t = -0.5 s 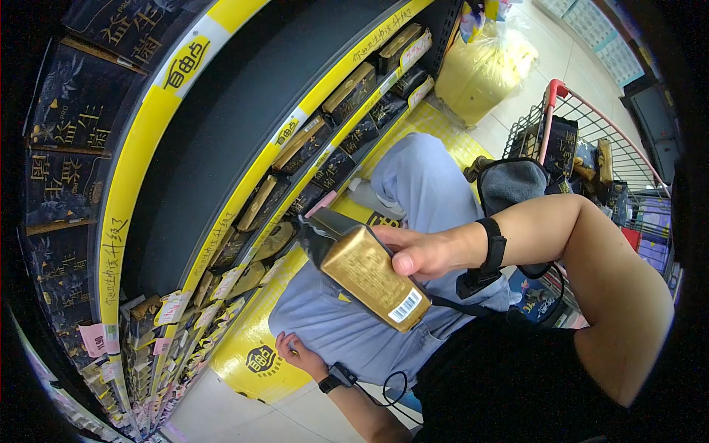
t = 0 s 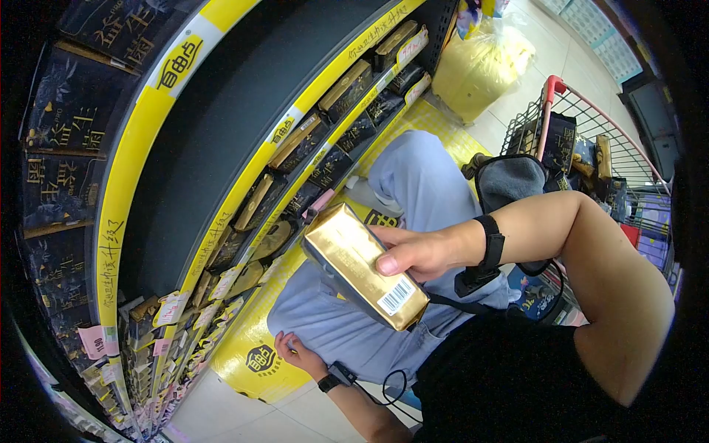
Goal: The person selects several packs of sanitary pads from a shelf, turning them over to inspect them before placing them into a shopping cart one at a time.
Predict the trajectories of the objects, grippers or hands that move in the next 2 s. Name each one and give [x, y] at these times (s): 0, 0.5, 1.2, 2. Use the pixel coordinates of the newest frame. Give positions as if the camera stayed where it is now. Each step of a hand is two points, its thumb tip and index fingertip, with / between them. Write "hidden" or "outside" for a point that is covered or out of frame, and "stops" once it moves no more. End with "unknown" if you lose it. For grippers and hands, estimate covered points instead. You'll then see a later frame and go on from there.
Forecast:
right hand: [376, 267]/[320, 250] [358, 282]/[317, 246] [351, 278]/[320, 241] [344, 274]/[325, 238]

